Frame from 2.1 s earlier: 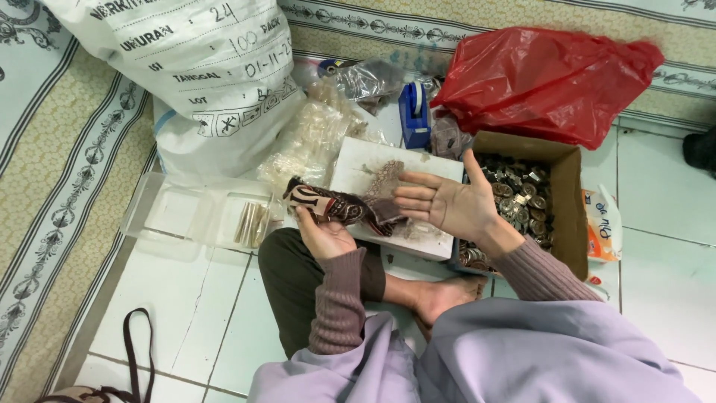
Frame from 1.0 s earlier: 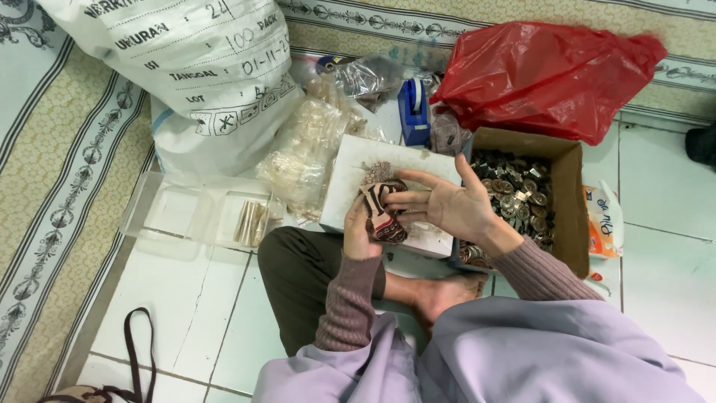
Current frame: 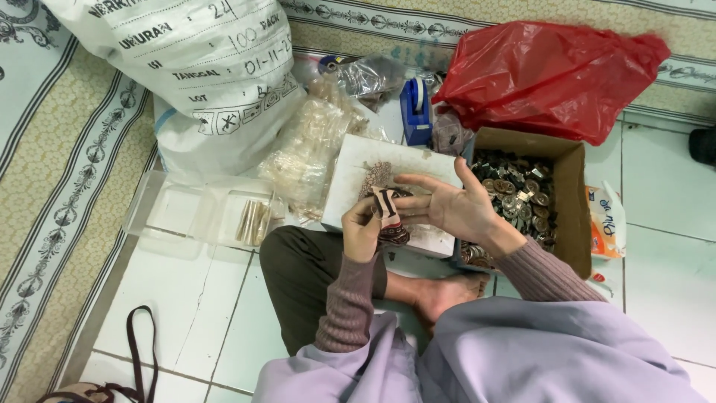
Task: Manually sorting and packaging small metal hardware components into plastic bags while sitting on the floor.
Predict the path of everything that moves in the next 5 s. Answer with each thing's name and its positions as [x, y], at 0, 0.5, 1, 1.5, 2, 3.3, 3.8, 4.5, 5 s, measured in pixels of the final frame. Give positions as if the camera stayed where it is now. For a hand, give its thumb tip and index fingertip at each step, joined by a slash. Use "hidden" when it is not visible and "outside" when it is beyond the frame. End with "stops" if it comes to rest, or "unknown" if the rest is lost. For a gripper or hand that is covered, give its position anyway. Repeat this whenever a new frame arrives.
brown patterned cloth with lettering: [389, 215] [388, 215] [372, 210] [393, 210] [404, 197] [400, 200] [417, 203] [402, 208] [402, 211]
left hand: [393, 207]/[392, 209] [391, 197]/[393, 210] [334, 199]/[363, 203] [395, 207]/[391, 200] [407, 205]/[401, 201] [370, 201]/[376, 191] [424, 226]/[422, 211] [392, 210]/[382, 214] [382, 195]/[385, 204]
right hand: [468, 156]/[397, 177] [461, 163]/[395, 182] [440, 178]/[381, 201] [399, 209]/[400, 210] [419, 182]/[410, 190] [424, 176]/[414, 179] [430, 165]/[435, 190] [440, 163]/[438, 154] [418, 190]/[405, 197]

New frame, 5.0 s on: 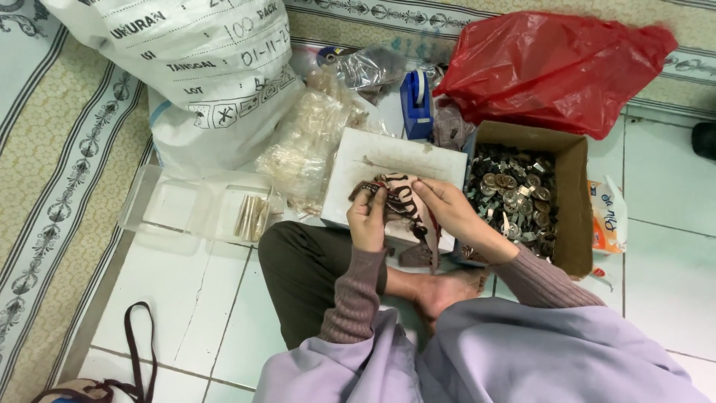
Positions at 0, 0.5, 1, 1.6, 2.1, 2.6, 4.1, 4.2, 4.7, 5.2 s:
brown patterned cloth with lettering: [403, 206] [403, 214] [398, 212] [411, 217] [396, 197] [415, 229] [391, 192] [389, 194] [392, 182] [386, 97]
left hand: [383, 189]/[385, 199] [385, 187]/[391, 195] [410, 217]/[396, 189] [402, 201]/[397, 231] [396, 196]/[388, 204] [404, 198]/[402, 210] [381, 202]/[368, 203] [374, 196]/[360, 196] [382, 188]/[378, 181] [384, 120]/[385, 108]
right hand: [420, 185]/[406, 191] [417, 193]/[412, 214] [410, 195]/[405, 210] [422, 165]/[414, 192] [405, 181]/[409, 156] [406, 184]/[407, 208] [419, 183]/[421, 175] [417, 176]/[421, 167] [399, 185]/[396, 172] [401, 114]/[395, 91]

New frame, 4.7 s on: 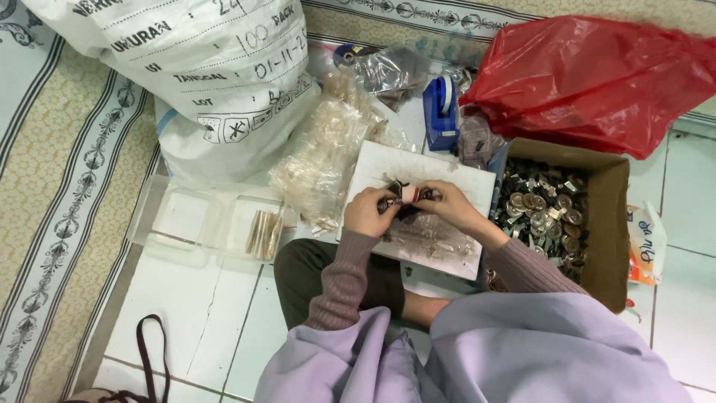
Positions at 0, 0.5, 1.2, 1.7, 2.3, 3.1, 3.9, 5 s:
brown patterned cloth with lettering: [407, 197] [404, 103] [407, 119] stops
round silver metal buckle: hidden hidden hidden hidden hidden hidden [530, 206] [515, 188]
left hand: [397, 208]/[393, 199] [402, 132]/[403, 119] [477, 177]/[467, 148] [531, 231]/[534, 201] [514, 218]/[516, 199] [505, 221]/[513, 209] [529, 211]/[527, 199] [513, 192]/[512, 183]
right hand: [415, 206]/[412, 191] [420, 129]/[415, 102] [511, 173]/[517, 156] [541, 250]/[551, 219] [541, 238]/[543, 208] [534, 234]/[535, 215] [529, 219]/[532, 209] [521, 190]/[521, 185]

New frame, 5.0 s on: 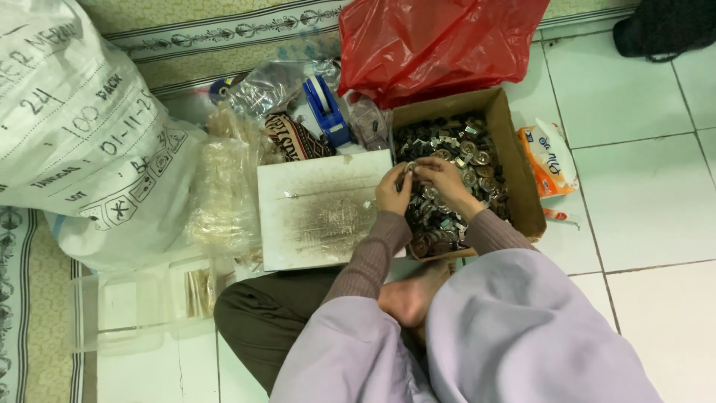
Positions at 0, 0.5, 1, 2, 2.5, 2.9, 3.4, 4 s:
round silver metal buckle: [411, 167] [358, 191] [355, 192] [363, 178] stops
left hand: [408, 172]/[406, 164] [359, 196]/[351, 190] [361, 198]/[351, 186] [357, 198]/[355, 183] [434, 189]/[434, 163] [425, 198]/[426, 184] [423, 197]/[426, 189] [434, 179]/[432, 178]
right hand: [414, 168]/[417, 161] [367, 196]/[362, 184] [367, 213]/[360, 190] [396, 195]/[393, 175] [445, 218]/[441, 188] [445, 210]/[442, 190] [437, 210]/[434, 191] [440, 178]/[439, 172]

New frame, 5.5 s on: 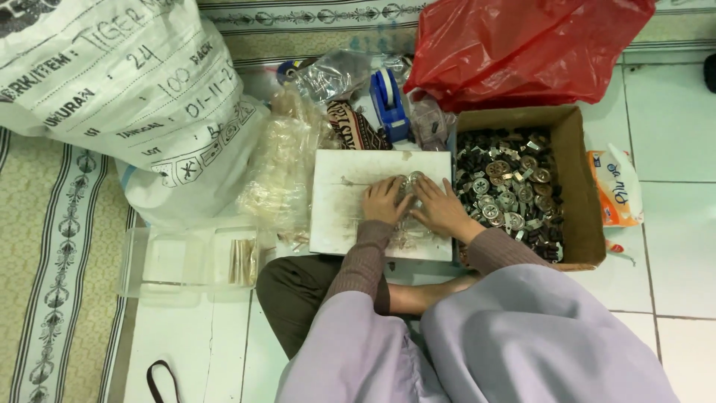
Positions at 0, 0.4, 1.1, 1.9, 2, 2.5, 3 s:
left hand: [411, 193]/[402, 178] [402, 187]/[400, 171] [402, 189]/[401, 168] [486, 209]/[488, 192] [481, 209]/[486, 193] [482, 204]/[483, 196] [492, 188]/[486, 186]
right hand: [409, 211]/[414, 184] [406, 209]/[416, 181] [424, 201]/[430, 171] [504, 223]/[503, 194] [503, 221]/[501, 194] [499, 211]/[501, 199] [502, 184]/[505, 184]

